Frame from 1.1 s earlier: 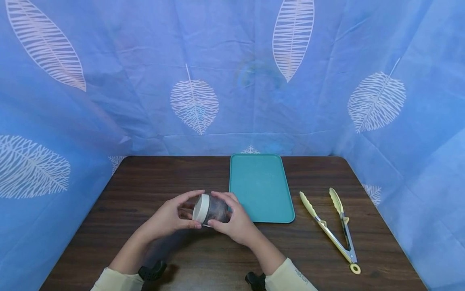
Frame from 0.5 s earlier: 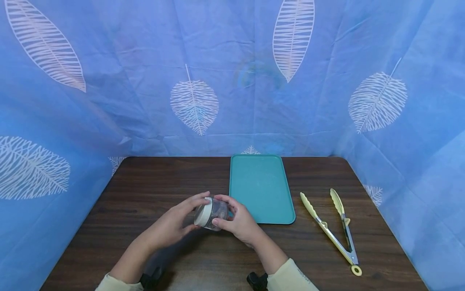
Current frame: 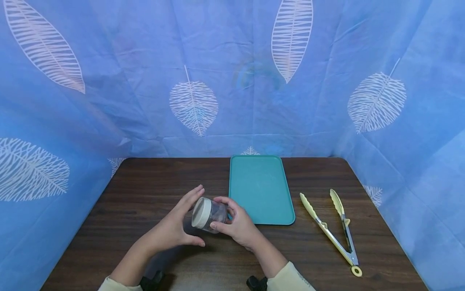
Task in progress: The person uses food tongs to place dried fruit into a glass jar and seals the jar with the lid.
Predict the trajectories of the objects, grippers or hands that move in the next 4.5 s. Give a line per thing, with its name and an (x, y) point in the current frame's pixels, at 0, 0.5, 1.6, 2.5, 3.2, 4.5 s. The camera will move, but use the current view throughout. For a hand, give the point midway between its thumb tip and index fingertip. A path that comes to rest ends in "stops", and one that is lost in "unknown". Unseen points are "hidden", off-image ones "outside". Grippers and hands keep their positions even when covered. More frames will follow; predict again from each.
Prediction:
clear glass jar: (214, 216) (214, 214) (214, 216) (218, 219) (223, 237) (238, 245)
round white jar lid: (201, 213) (201, 212) (201, 215) (206, 210) (222, 223) (237, 233)
left hand: (210, 216) (209, 205) (210, 214) (214, 214) (227, 227) (240, 238)
right hand: (217, 209) (215, 212) (216, 212) (221, 209) (232, 224) (246, 236)

